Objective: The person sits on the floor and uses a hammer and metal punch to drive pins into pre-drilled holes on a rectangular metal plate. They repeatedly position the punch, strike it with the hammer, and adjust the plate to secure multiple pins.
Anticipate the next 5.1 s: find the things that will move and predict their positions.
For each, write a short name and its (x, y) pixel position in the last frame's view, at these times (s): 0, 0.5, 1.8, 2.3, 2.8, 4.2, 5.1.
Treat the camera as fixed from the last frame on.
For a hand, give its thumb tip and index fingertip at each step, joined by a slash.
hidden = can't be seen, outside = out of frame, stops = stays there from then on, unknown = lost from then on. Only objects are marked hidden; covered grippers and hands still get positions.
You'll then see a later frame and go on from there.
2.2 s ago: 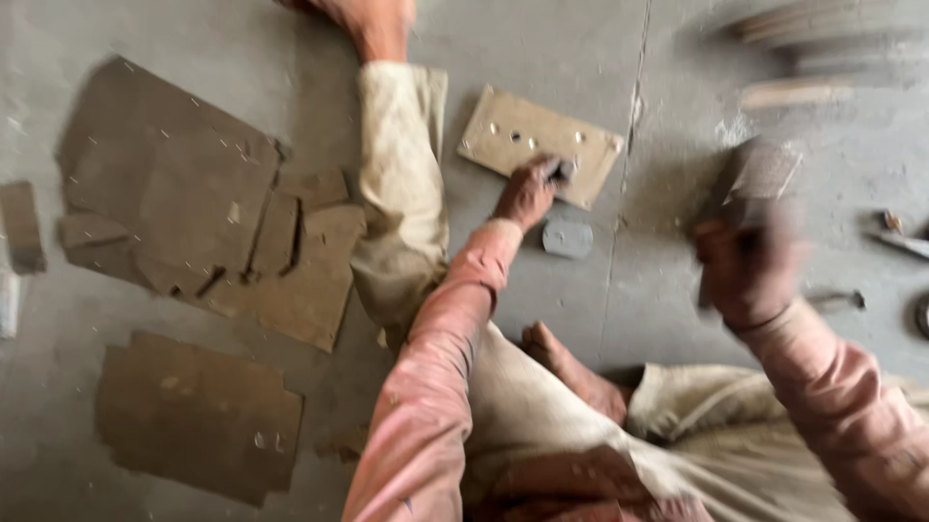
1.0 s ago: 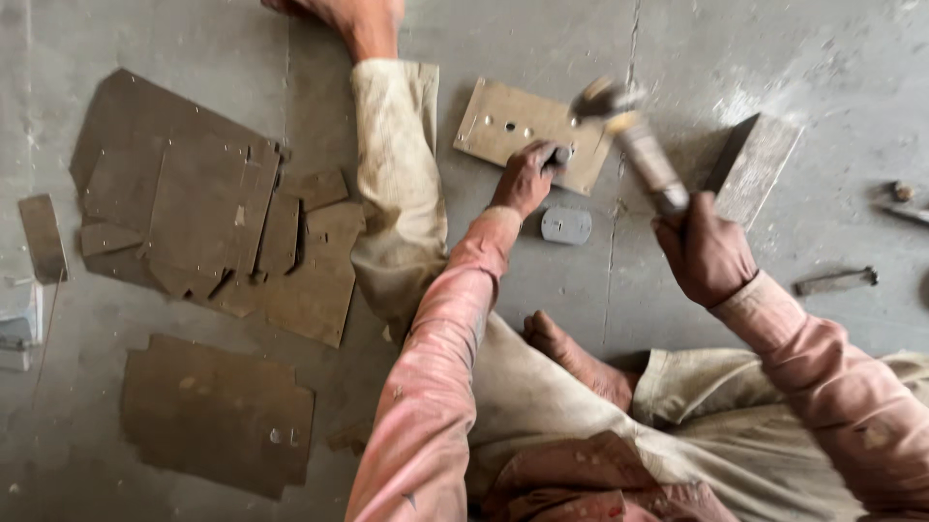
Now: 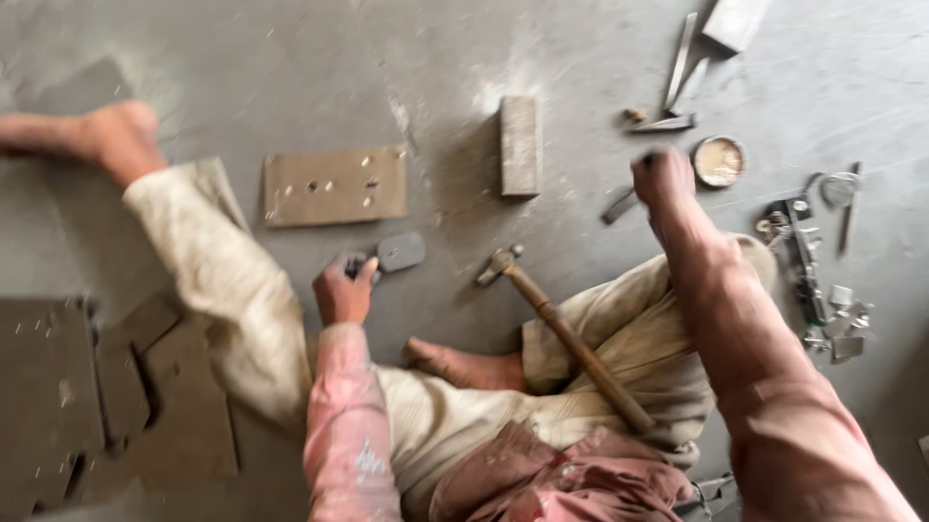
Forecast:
ball-peen hammer with wooden handle: (566, 334) (566, 334) (581, 336) (500, 223) (519, 141) (491, 284) (491, 284)
rectangular metal plate with holes: (335, 187) (335, 187) (335, 187) (335, 187) (335, 187) (348, 129) (396, 166)
short thick metal punch: (353, 267) (347, 292) stops
long thin metal punch: (679, 61) (680, 75) (349, 181) (372, 187) (379, 192) (290, 177) (305, 185)
left hand: (376, 261)/(365, 263) (426, 266)/(422, 261) (369, 192)/(363, 180) (372, 201)/(376, 182) (375, 199)/(380, 181) (306, 173)/(305, 167) (336, 187)/(334, 181)
right hand: (638, 160)/(644, 164) (678, 103)/(686, 102) (572, 340)/(563, 338) (511, 264)/(517, 235) (475, 209)/(483, 211) (481, 220)/(477, 203) (435, 180)/(434, 177)

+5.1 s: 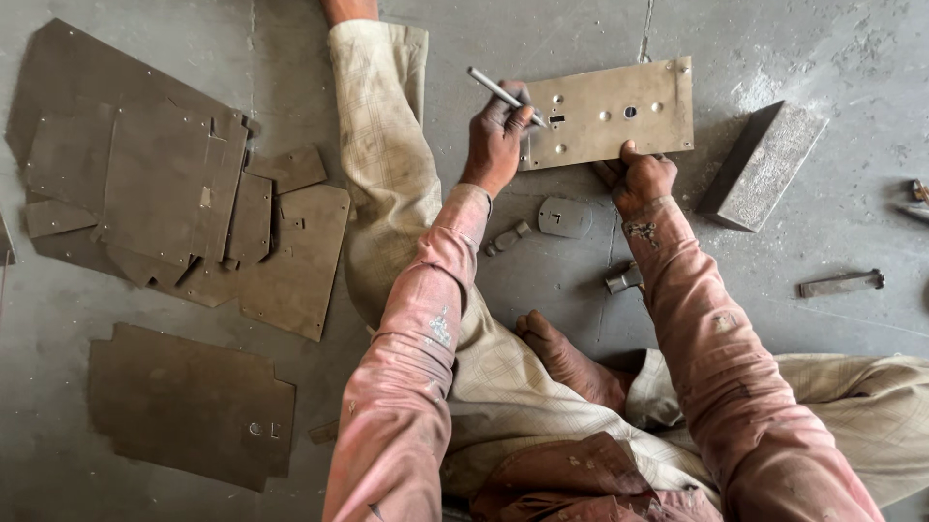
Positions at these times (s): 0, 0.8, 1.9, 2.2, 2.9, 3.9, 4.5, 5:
ball-peen hammer with wooden handle: (630, 281) (630, 281) (630, 281) (711, 307) (830, 181) (665, 385) stops
rectangular metal plate with holes: (607, 113) (600, 116) (599, 117) (599, 117) (599, 117) (605, 120) (570, 148) (567, 154)
long thin metal punch: (505, 96) (548, 120) (570, 131) (564, 125) (573, 128) (545, 132) (417, 144) (486, 132)
left hand: (531, 110)/(532, 101) (560, 134)/(558, 120) (556, 135)/(571, 128) (550, 135)/(570, 124) (556, 134)/(578, 116) (552, 141)/(553, 132) (442, 132)/(440, 126) (514, 130)/(511, 132)
right hand: (629, 143)/(627, 139) (625, 144)/(627, 143) (656, 311)/(679, 310) (700, 331)/(709, 317) (719, 228)/(740, 210) (679, 147)/(691, 143) (645, 161)/(634, 162) (637, 165)/(627, 166)

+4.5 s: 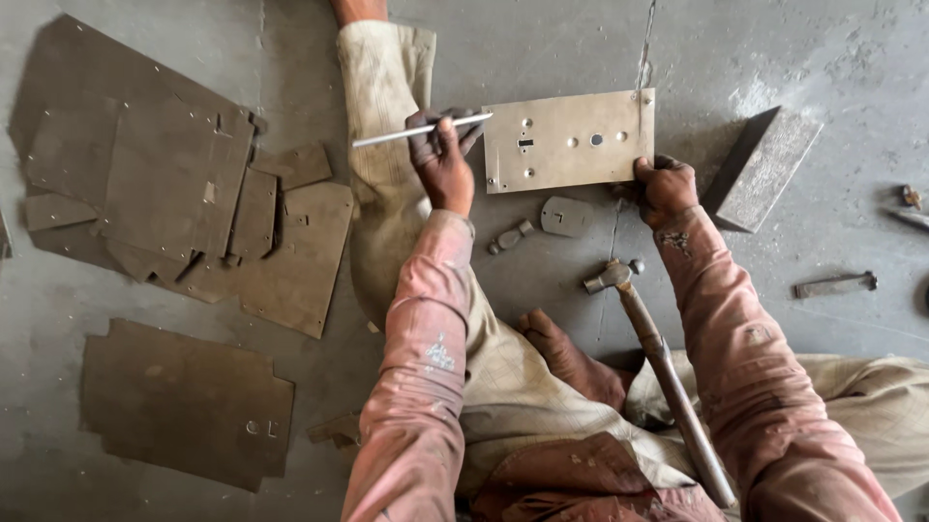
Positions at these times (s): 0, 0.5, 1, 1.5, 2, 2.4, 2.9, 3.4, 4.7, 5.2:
ball-peen hammer with wooden handle: (665, 374) (665, 374) (665, 374) (665, 374) (781, 204) (713, 164) (687, 269) (658, 359) (658, 359) (677, 326)
rectangular metal plate with holes: (569, 141) (565, 146) (562, 146) (557, 144) (557, 144) (557, 144) (557, 144) (555, 143) (536, 96) (536, 96)
long thin metal punch: (422, 129) (487, 119) (546, 115) (564, 125) (572, 129) (569, 138) (553, 118) (451, 134) (540, 114) (561, 119)
left hand: (448, 118)/(445, 112) (517, 119)/(514, 120) (559, 132)/(556, 113) (564, 137)/(569, 124) (562, 137)/(577, 121) (554, 137)/(576, 119) (562, 131)/(561, 122) (472, 128)/(473, 122) (556, 131)/(552, 120) (560, 134)/(561, 127)
right hand: (640, 155)/(630, 157) (632, 160)/(622, 161) (629, 159)/(622, 164) (646, 221)/(663, 220) (753, 282)/(756, 272) (702, 230)/(718, 215) (675, 299)/(680, 294) (643, 143)/(670, 124) (631, 231)/(652, 220) (663, 342)/(664, 329)

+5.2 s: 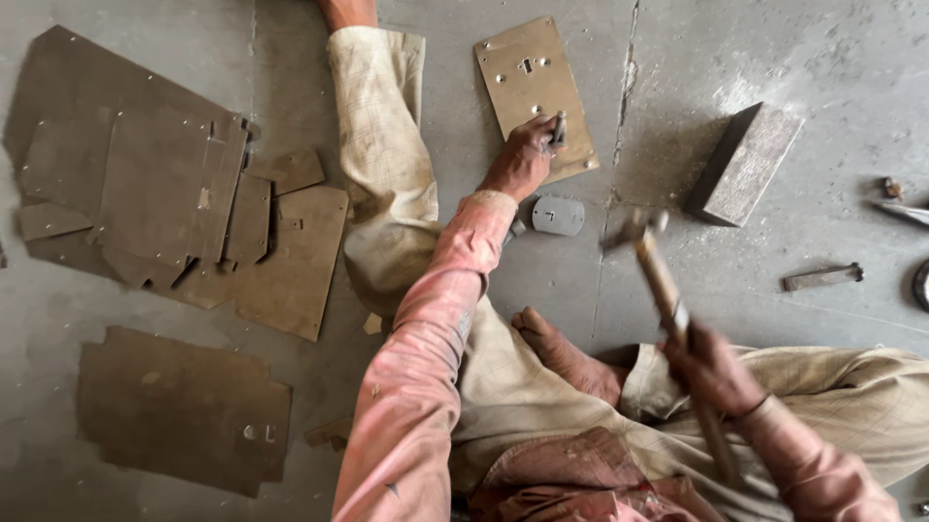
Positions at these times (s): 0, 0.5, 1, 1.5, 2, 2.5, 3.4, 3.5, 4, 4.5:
ball-peen hammer with wooden handle: (678, 331) (829, 169) (732, 184) (697, 297) (789, 311) (831, 359) (836, 362) (835, 355) (799, 302) (779, 251)
rectangular metal plate with holes: (536, 101) (536, 101) (536, 101) (536, 101) (513, 131) (677, 313) (743, 216) (687, 199) (652, 239) (666, 219)
long thin metal punch: (557, 129) (562, 145) (557, 139) (618, 221) (871, 201) stops
left hand: (558, 143)/(559, 136) (552, 145)/(563, 130) (544, 147)/(558, 136) (597, 215)/(610, 206) (491, 151)/(509, 137) (510, 325)/(479, 226) (762, 112)/(731, 126) (685, 119)/(667, 141) (655, 169)/(639, 170) (672, 144)/(655, 157)
right hand: (664, 347)/(665, 334) (748, 227)/(790, 173) (687, 240)/(699, 248) (665, 309)/(674, 293) (753, 291)/(771, 287) (780, 332)/(802, 321) (763, 345)/(797, 335) (769, 340)/(798, 333) (765, 329)/(799, 301) (758, 276)/(783, 260)

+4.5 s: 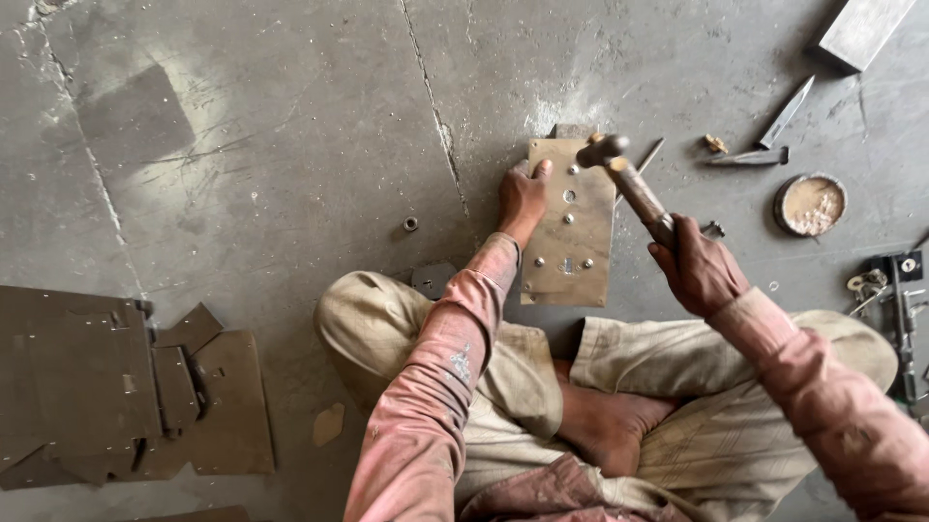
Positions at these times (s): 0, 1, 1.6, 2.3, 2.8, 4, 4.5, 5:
ball-peen hammer with wooden handle: (656, 220) (680, 224) (658, 228) (626, 238) (702, 348) (664, 383) stops
rectangular metal plate with holes: (568, 222) (568, 199) (560, 160) (593, 171) (573, 173) (632, 170) stops
small angular sheet metal piece: hidden hidden hidden hidden hidden hidden (281, 478) (267, 409)
left hand: (545, 156)/(541, 170) (564, 250)/(506, 225) (541, 209)/(523, 202) (562, 222)/(538, 194) (546, 234)/(531, 224) (435, 180)/(430, 169) (303, 475)/(289, 471) (288, 397)/(272, 402)
right hand: (656, 247)/(673, 224) (680, 259)/(702, 226) (663, 255)/(677, 230) (629, 261)/(644, 237) (675, 338)/(676, 335) unknown

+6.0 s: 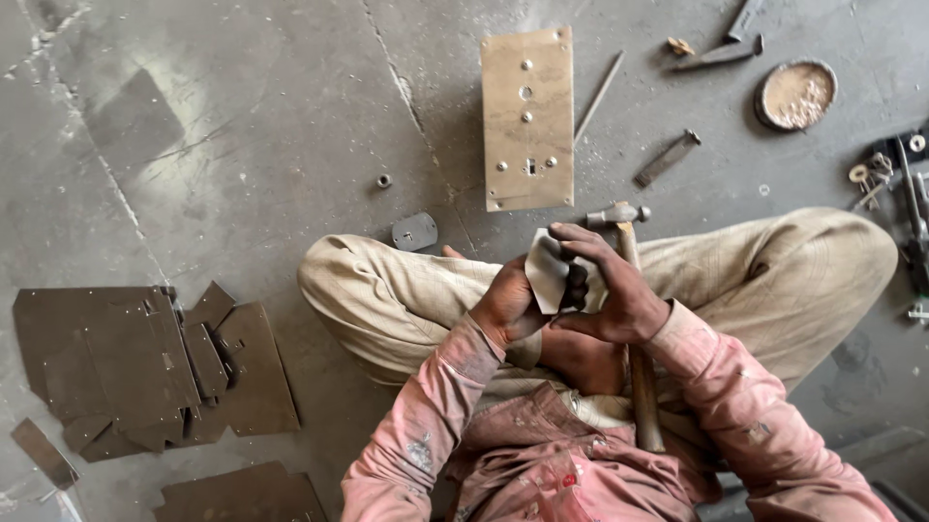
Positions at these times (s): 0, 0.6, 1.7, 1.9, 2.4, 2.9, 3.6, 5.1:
rectangular metal plate with holes: (528, 120) (528, 120) (528, 120) (528, 120) (528, 120) (528, 120) (515, 146) (511, 298)
small angular sheet metal piece: (546, 270) (548, 262) (547, 253) (553, 253) (549, 243) (554, 248) (610, 221) (547, 271)
left hand: (547, 257)/(565, 254) (539, 258)/(551, 250) (534, 218)/(542, 242) (537, 213)/(546, 237) (547, 236)/(549, 218) (553, 248)/(555, 219) (490, 120)/(485, 110) (512, 263)/(517, 250)
right hand: (556, 319)/(564, 243) (561, 310)/(569, 238) (548, 282)/(568, 273) (552, 282)/(567, 272) (559, 281)/(565, 241) (556, 296)/(557, 220) (592, 266)/(641, 181) (545, 314)/(548, 239)

